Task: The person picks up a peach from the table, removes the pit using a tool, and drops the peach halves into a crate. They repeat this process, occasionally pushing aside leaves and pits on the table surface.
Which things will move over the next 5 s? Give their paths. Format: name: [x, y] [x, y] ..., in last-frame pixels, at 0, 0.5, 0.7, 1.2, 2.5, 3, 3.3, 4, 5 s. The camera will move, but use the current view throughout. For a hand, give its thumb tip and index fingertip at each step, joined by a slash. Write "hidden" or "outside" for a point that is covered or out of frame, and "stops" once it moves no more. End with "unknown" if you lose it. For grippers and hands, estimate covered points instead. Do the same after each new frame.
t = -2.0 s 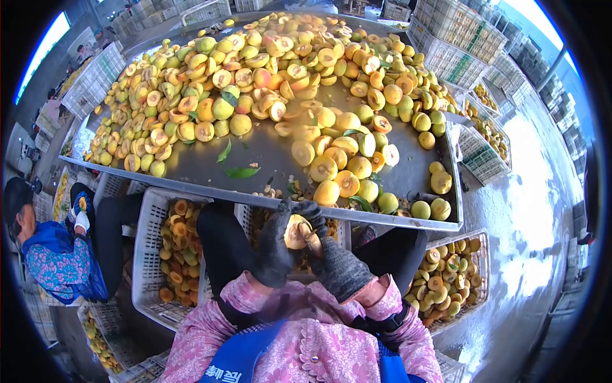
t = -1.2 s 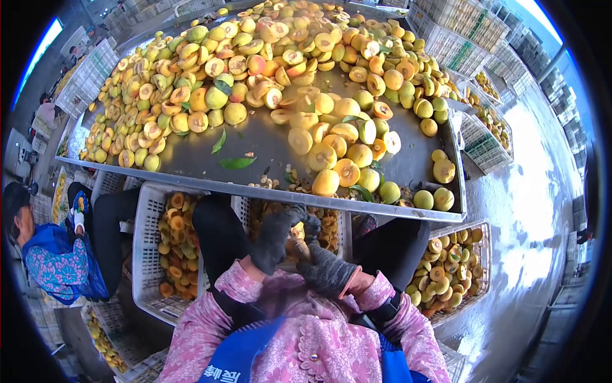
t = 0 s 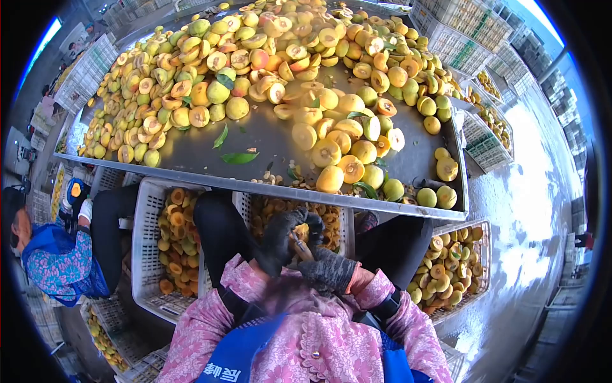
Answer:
wooden-handled pitting tool: [300, 248] [313, 244] [317, 245] [349, 236] [336, 234] [327, 228] [317, 230] [307, 236] [297, 240]
yellow peach half: [300, 233] [262, 230] hidden hidden hidden hidden hidden hidden hidden
yellow peach half: [330, 179] [330, 179] [330, 179] [341, 173] [312, 217] [314, 219] [311, 219] [302, 224] [296, 226]
left hand: [297, 213]/[313, 220] [256, 210]/[272, 208] [198, 198]/[194, 196] [349, 189]/[334, 175] [321, 218]/[318, 192] [312, 209]/[319, 191] [297, 198]/[315, 189] [306, 222]/[307, 205] [300, 225]/[305, 212]
right hand: [300, 277]/[289, 264] [310, 276]/[305, 264] [313, 271]/[313, 260] [339, 255]/[339, 250] [337, 258]/[339, 247] [319, 255]/[320, 233] [309, 251]/[305, 229] [305, 255]/[309, 247] [295, 263]/[291, 256]

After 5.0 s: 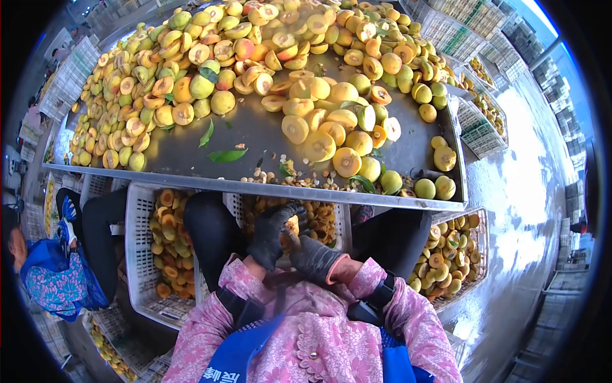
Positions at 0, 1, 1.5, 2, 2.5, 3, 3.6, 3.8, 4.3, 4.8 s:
wooden-handled pitting tool: [293, 238] [316, 230] [320, 235] [337, 233] [333, 220] [322, 231] [313, 229] [310, 233] [305, 239] [301, 241]
yellow peach half: [291, 225] [265, 224] hidden hidden hidden hidden hidden hidden hidden hidden
yellow peach half: [295, 129] [295, 129] [295, 129] [304, 144] [312, 194] [305, 215] [306, 220] [303, 219] [302, 222] [298, 225]
left hand: [295, 224]/[300, 210] [267, 214]/[272, 200] [253, 160]/[247, 134] [305, 140]/[300, 124] [308, 188]/[317, 178] [296, 199]/[314, 191] [310, 210]/[312, 195] [297, 203]/[309, 199] [306, 217]/[310, 205] [304, 224]/[305, 213]
right hand: [292, 262]/[287, 255] [311, 248]/[314, 241] [319, 252]/[323, 243] [335, 248]/[335, 249] [327, 243]/[328, 232] [325, 262]/[320, 228] [310, 253]/[305, 224] [308, 259]/[306, 244] [305, 265]/[298, 250] [303, 273]/[296, 266]

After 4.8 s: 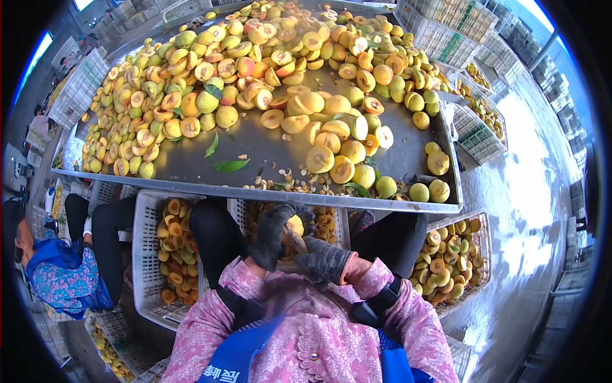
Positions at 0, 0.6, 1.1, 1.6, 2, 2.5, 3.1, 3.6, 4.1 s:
wooden-handled pitting tool: [296, 241] [291, 241] [284, 240] [303, 242] [317, 240] [329, 238] [354, 194] [326, 227] [320, 229]
yellow peach half: [294, 227] [288, 226] [284, 225] [258, 230] hidden hidden hidden hidden hidden
yellow peach half: [320, 159] [320, 159] [320, 159] [320, 159] [320, 159] [328, 167] [320, 212] [300, 216] [294, 217]
left hand: [299, 226]/[300, 216] [285, 215]/[292, 212] [270, 204]/[288, 203] [251, 210]/[263, 206] [195, 193]/[189, 178] [334, 169]/[330, 150] [319, 206]/[326, 194] [298, 205]/[313, 194] [298, 213]/[297, 192]
right hand: [298, 271]/[292, 265] [291, 256]/[284, 252] [283, 263]/[278, 258] [305, 260]/[296, 254] [313, 259]/[314, 250] [330, 256]/[331, 245] [337, 211]/[336, 199] [324, 250]/[326, 238] [317, 250]/[320, 240]

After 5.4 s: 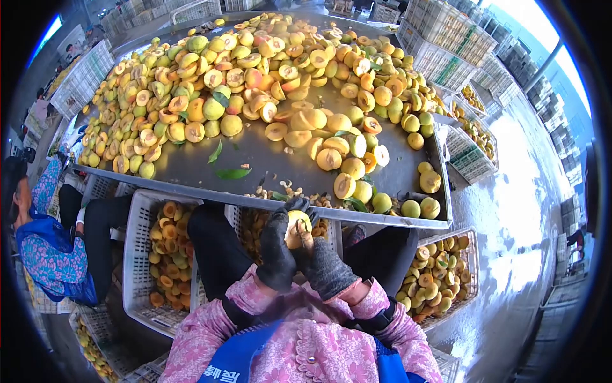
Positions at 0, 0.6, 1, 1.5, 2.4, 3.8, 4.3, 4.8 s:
wooden-handled pitting tool: [305, 237] [296, 254] [292, 253] [290, 247] [321, 248] [342, 206] [319, 229] [308, 235]
yellow peach half: [344, 186] [344, 186] [344, 186] [344, 186] [344, 186] [316, 218] [304, 222] [301, 227]
left hand: [293, 219]/[299, 204] [298, 242]/[297, 228] [287, 233]/[288, 222] [283, 222]/[289, 212] [312, 177]/[317, 159] [323, 221]/[319, 192] [308, 214]/[303, 188] [294, 214]/[302, 209]
right hand: [299, 259]/[295, 225] [297, 269]/[299, 262] [290, 274]/[285, 265] [293, 268]/[283, 265] [321, 264]/[322, 252] [323, 216]/[320, 202] [315, 251]/[318, 226] [302, 252]/[295, 225]

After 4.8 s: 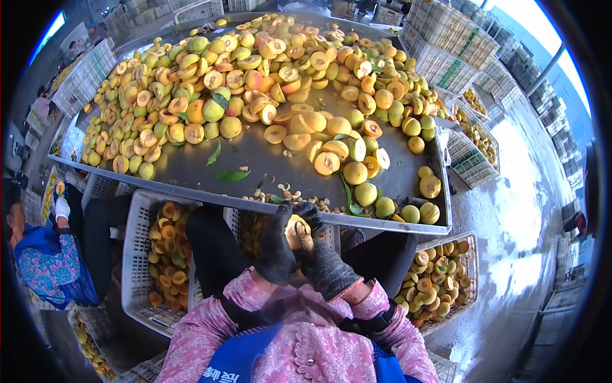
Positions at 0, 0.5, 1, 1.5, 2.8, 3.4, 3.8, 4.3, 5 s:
wooden-handled pitting tool: [305, 239] [297, 252] [291, 246] [294, 248] hidden [342, 244] [320, 239] [317, 238] [309, 249]
yellow peach half: [327, 163] [327, 163] [327, 163] [327, 163] [336, 165] [335, 183] [305, 221] [305, 228] [304, 237]
left hand: [291, 218]/[300, 213] [294, 238]/[298, 218] [278, 210]/[296, 210] [276, 211]/[297, 208] [333, 169]/[330, 151] [336, 183]/[337, 165] [311, 214]/[319, 199] [310, 224]/[312, 202] [304, 235]/[311, 221]
right hand: [299, 255]/[293, 229] [298, 268]/[296, 261] [291, 263]/[284, 262] [294, 265]/[287, 265] [320, 267]/[314, 255] [338, 260]/[335, 252] [318, 261]/[315, 248] [317, 260]/[309, 225] [305, 268]/[302, 252]

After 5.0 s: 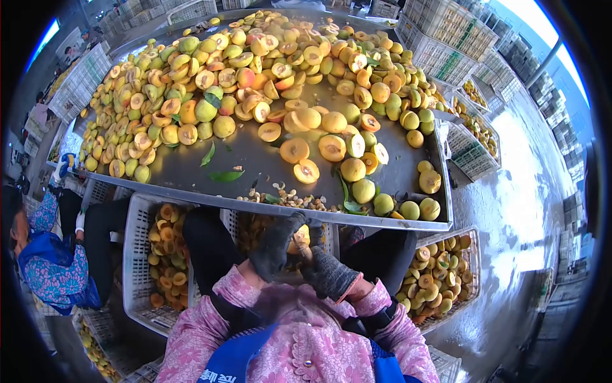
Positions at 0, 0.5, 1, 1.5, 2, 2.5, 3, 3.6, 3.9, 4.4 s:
wooden-handled pitting tool: [304, 250] [298, 259] [291, 255] [299, 258] [318, 252] [341, 230] [325, 217] [305, 233] [302, 234] [297, 251]
yellow peach half: [299, 237] [292, 246] [290, 238] [188, 227] hidden hidden hidden hidden hidden hidden
yellow peach half: [306, 171] [306, 171] [306, 171] [306, 171] [314, 169] [309, 191] [304, 215] [292, 224] [294, 223] [295, 236]
left hand: [299, 235]/[305, 222] [296, 246]/[300, 227] [287, 226]/[298, 220] [186, 209]/[191, 205] [319, 167]/[305, 165] [308, 188]/[312, 181] [303, 213]/[305, 193] [285, 208]/[301, 196] [286, 210]/[302, 200] [291, 236]/[299, 216]
right hand: [301, 270]/[298, 253] [299, 279]/[294, 266] [291, 290]/[281, 280] [296, 282]/[291, 270] [312, 270]/[312, 261] [331, 244]/[329, 233] [308, 227]/[308, 216] [301, 255]/[299, 227] [292, 248]/[290, 220] [298, 268]/[295, 261]

